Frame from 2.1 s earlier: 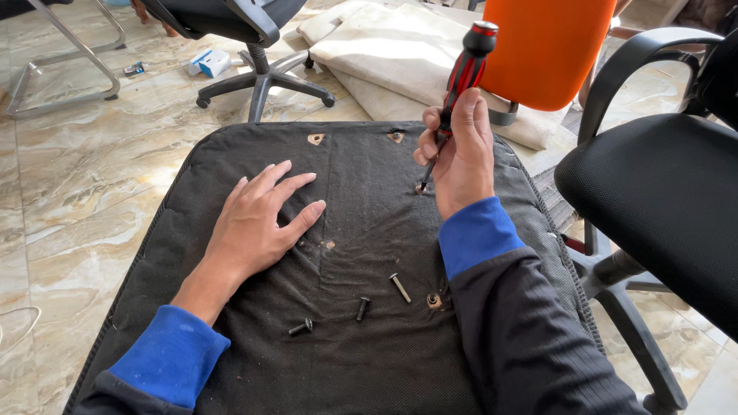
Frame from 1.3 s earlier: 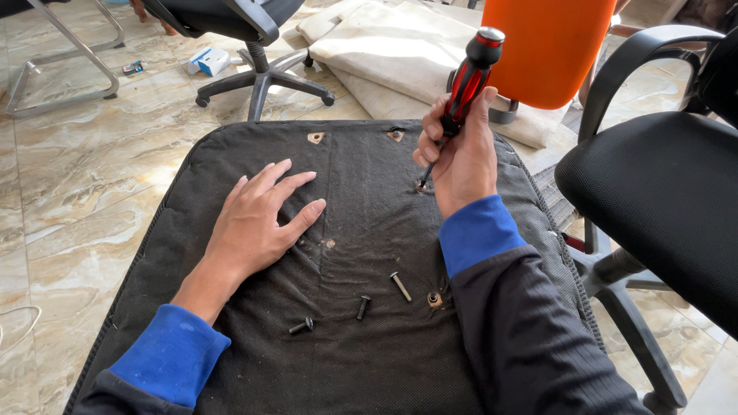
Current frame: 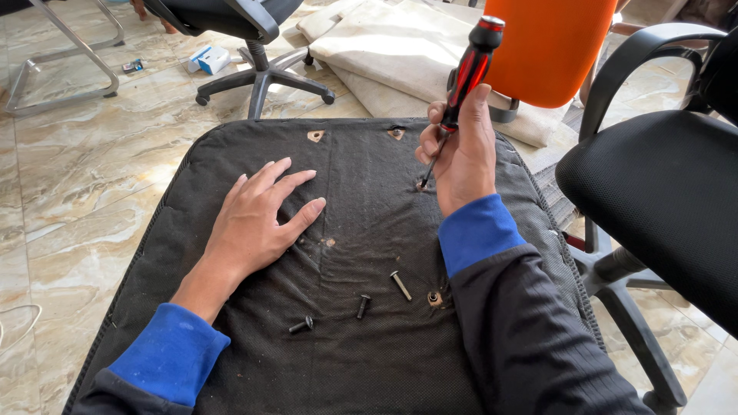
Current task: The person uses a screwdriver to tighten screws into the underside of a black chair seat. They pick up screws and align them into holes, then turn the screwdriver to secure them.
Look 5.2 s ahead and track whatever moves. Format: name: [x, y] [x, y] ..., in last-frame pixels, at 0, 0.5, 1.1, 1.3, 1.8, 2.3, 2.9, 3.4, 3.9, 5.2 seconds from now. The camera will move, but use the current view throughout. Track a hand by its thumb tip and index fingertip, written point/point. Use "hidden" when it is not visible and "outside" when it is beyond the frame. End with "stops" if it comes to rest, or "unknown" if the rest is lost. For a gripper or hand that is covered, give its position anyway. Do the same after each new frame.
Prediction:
red and black screwdriver: [465, 84] [466, 86] [470, 86] [471, 89] [479, 92] [496, 122] [490, 138] [492, 139] [493, 138] [499, 135]
black screw: [421, 186] [422, 186] [422, 185] [421, 186] [422, 186] [423, 181] [422, 177] hidden hidden [417, 236]
right hand: [497, 89]/[447, 99] [497, 89]/[441, 100] [502, 90]/[449, 104] [507, 90]/[448, 97] [516, 95]/[465, 99] [526, 104]/[489, 107] [518, 117]/[488, 121] [517, 115]/[488, 122] [515, 114]/[491, 122] [520, 115]/[495, 116]

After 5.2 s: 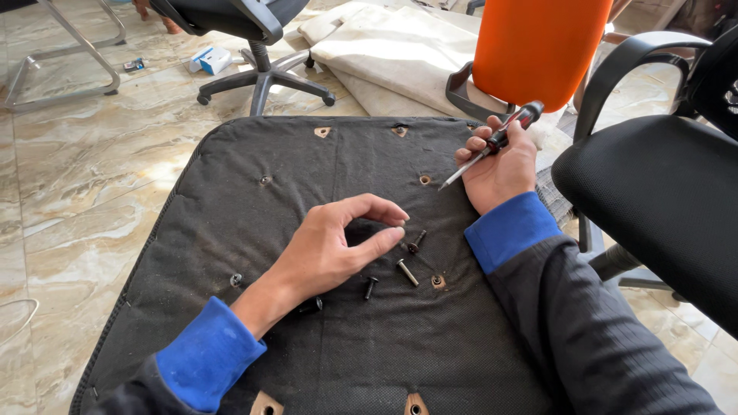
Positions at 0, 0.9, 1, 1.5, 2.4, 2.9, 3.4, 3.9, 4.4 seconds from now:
red and black screwdriver: [498, 138] [318, 64] [298, 64] [258, 87] [254, 91] [247, 93] [261, 91] stops
left hand: [397, 236]/[398, 219] [262, 218]/[262, 182] stops
right hand: [518, 119]/[494, 119] [313, 64]/[310, 56] [296, 62]/[292, 54] [262, 66]/[234, 69] [264, 64]/[230, 84] [262, 63]/[239, 92] [288, 63]/[247, 95] [274, 78]/[254, 95] [286, 76]/[254, 96]

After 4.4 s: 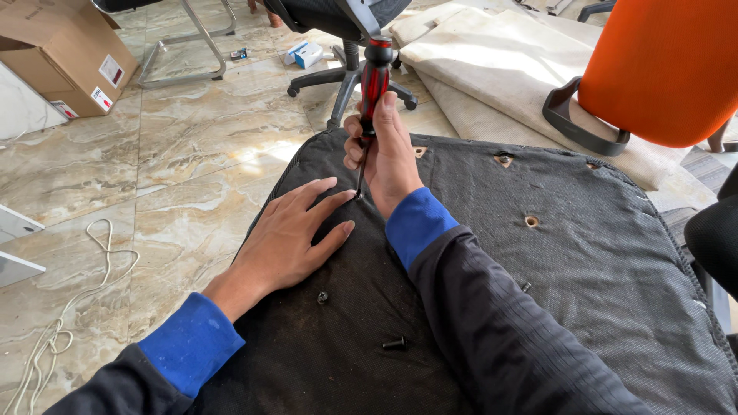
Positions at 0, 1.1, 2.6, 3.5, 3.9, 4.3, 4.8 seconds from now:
right hand: [396, 93]/[358, 109] [386, 97]/[343, 109] [381, 97]/[351, 114] [395, 97]/[346, 119] [385, 94]/[357, 113] [394, 92]/[352, 113] [402, 95]/[363, 113]

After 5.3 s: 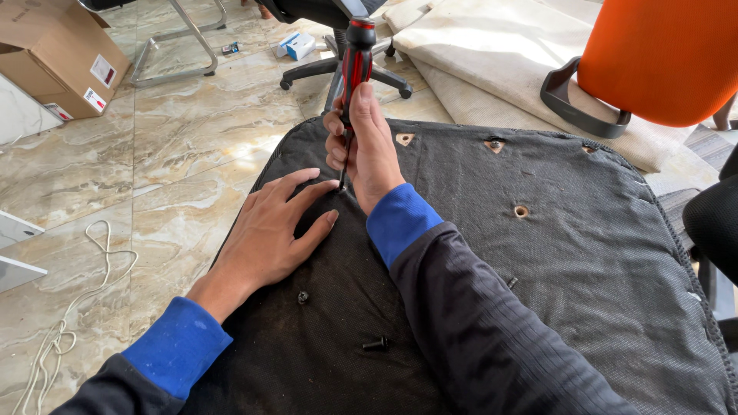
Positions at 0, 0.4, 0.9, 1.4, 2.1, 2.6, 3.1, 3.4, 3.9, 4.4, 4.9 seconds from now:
red and black screwdriver: [354, 88] [355, 89] [330, 100] [326, 99] [330, 102] [340, 102] [344, 99] [339, 100] [354, 98] [348, 99] [340, 97]
right hand: [375, 82]/[336, 105] [377, 86]/[337, 108] [362, 91]/[321, 126] [334, 94]/[324, 94] [336, 60]/[314, 68] [375, 55]/[325, 85] [369, 58]/[332, 84] [361, 60]/[338, 86] [377, 64]/[337, 73] [363, 64]/[343, 72] [368, 62]/[331, 75]

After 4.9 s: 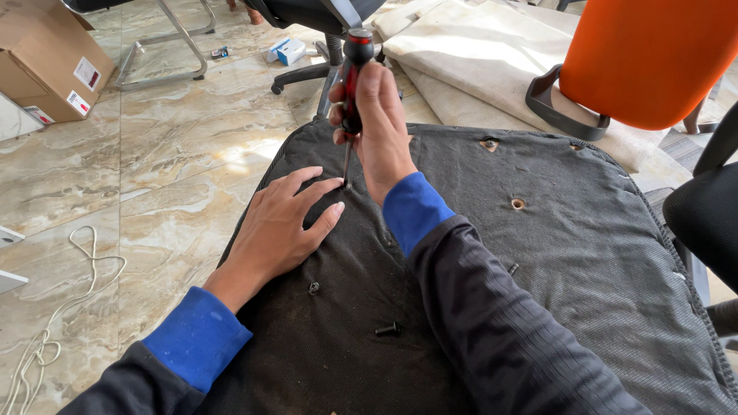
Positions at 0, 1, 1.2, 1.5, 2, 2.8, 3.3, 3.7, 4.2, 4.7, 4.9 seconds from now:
red and black screwdriver: [352, 96] [349, 96] [348, 99] [345, 98] [337, 102] [351, 94] [350, 96] [356, 97] [355, 98] [355, 98] [347, 96]
right hand: [380, 62]/[341, 76] [377, 65]/[343, 86] [382, 59]/[335, 99] [377, 65]/[321, 89] [354, 70]/[329, 86] [381, 64]/[337, 88] [383, 62]/[326, 85] [396, 63]/[335, 90] [364, 69]/[344, 83] [391, 64]/[338, 90] [379, 69]/[339, 88]

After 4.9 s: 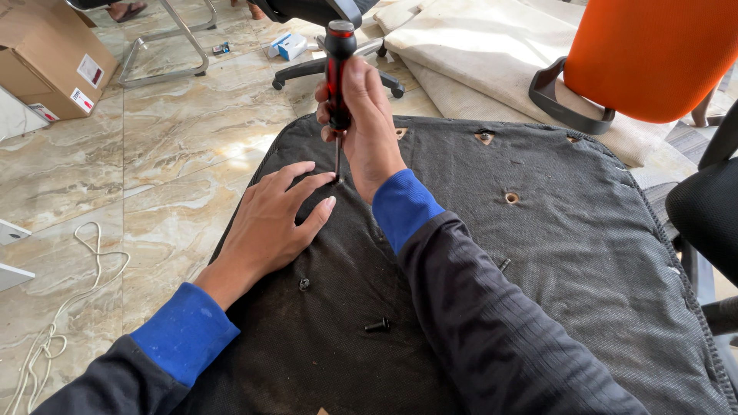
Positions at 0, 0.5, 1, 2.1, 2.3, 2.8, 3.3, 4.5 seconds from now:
red and black screwdriver: [338, 89] [345, 91] [345, 87] [342, 87] [348, 90] [351, 89] [353, 91] [341, 92]
left hand: [331, 206]/[329, 176] [330, 206]/[330, 177] [330, 204]/[330, 176] [330, 206]/[331, 176] [330, 205]/[331, 176] [330, 205]/[332, 176] [330, 204]/[332, 179] [339, 182]/[329, 171]
right hand: [369, 60]/[330, 81] [381, 54]/[327, 85] [368, 63]/[339, 77] [373, 56]/[333, 78] [383, 60]/[331, 87] [390, 58]/[339, 80] [389, 61]/[333, 79] [372, 58]/[327, 77]

